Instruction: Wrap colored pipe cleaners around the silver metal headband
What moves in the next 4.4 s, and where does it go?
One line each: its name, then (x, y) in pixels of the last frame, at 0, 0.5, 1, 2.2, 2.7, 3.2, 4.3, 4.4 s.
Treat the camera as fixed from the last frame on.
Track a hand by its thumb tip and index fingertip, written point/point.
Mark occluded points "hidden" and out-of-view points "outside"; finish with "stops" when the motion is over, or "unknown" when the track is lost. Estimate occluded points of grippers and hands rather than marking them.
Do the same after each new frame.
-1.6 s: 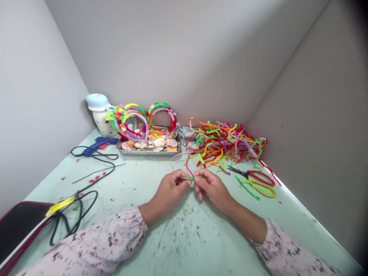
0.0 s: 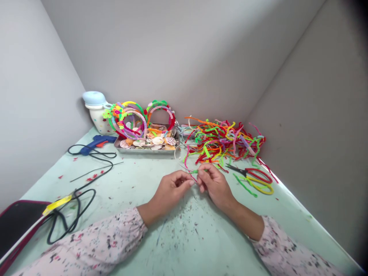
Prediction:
left hand: (193, 181)/(193, 184) (190, 176)/(188, 183) (190, 175)/(188, 183) (187, 174)/(183, 181) (188, 174)/(187, 178) (188, 173)/(186, 176) stops
right hand: (199, 170)/(198, 173) (195, 175)/(194, 177) (194, 176)/(194, 178) (191, 178)/(192, 178) (192, 177)/(194, 178) stops

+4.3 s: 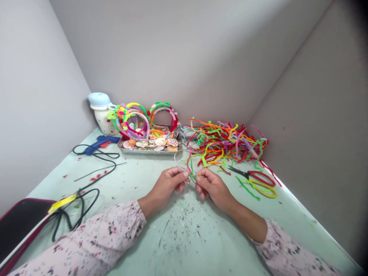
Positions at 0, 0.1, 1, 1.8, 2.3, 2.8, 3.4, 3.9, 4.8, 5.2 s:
left hand: (189, 174)/(191, 176) (190, 174)/(190, 176) (190, 174)/(190, 177) (189, 175)/(190, 178) (188, 175)/(189, 179) (190, 173)/(191, 177) (189, 175)/(189, 179) (192, 176)/(190, 184) (190, 180)/(194, 181) (191, 179)/(193, 181)

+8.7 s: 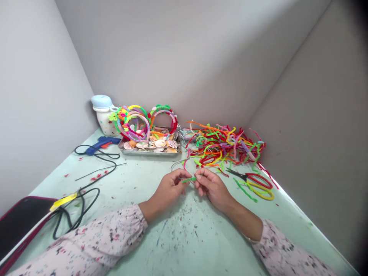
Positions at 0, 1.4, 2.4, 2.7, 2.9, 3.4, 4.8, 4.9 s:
left hand: (190, 182)/(192, 179) (192, 176)/(190, 186) (194, 180)/(189, 190) (194, 181)/(190, 190) (194, 182)/(190, 190) (193, 182)/(191, 189) (193, 186)/(194, 186) (193, 185)/(194, 186)

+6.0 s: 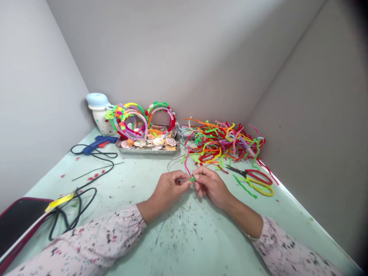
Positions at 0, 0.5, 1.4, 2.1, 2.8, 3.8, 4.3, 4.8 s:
left hand: (191, 183)/(192, 184) (191, 182)/(192, 181) (188, 181)/(191, 181) (188, 181)/(193, 178) (188, 181)/(190, 179) (187, 179)/(187, 179) (188, 180)/(188, 177) (185, 172)/(182, 178)

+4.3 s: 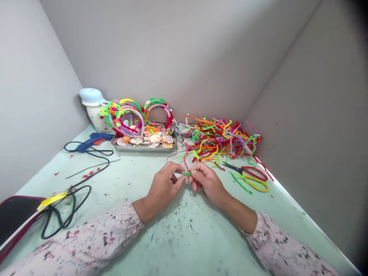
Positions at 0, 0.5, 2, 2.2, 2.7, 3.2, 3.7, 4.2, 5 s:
left hand: (184, 177)/(184, 173) (181, 168)/(178, 175) (184, 168)/(184, 176) (184, 168)/(183, 175) (183, 166)/(184, 173) (184, 168)/(185, 175) (187, 171)/(189, 178) (184, 173)/(185, 168) (183, 175)/(187, 176)

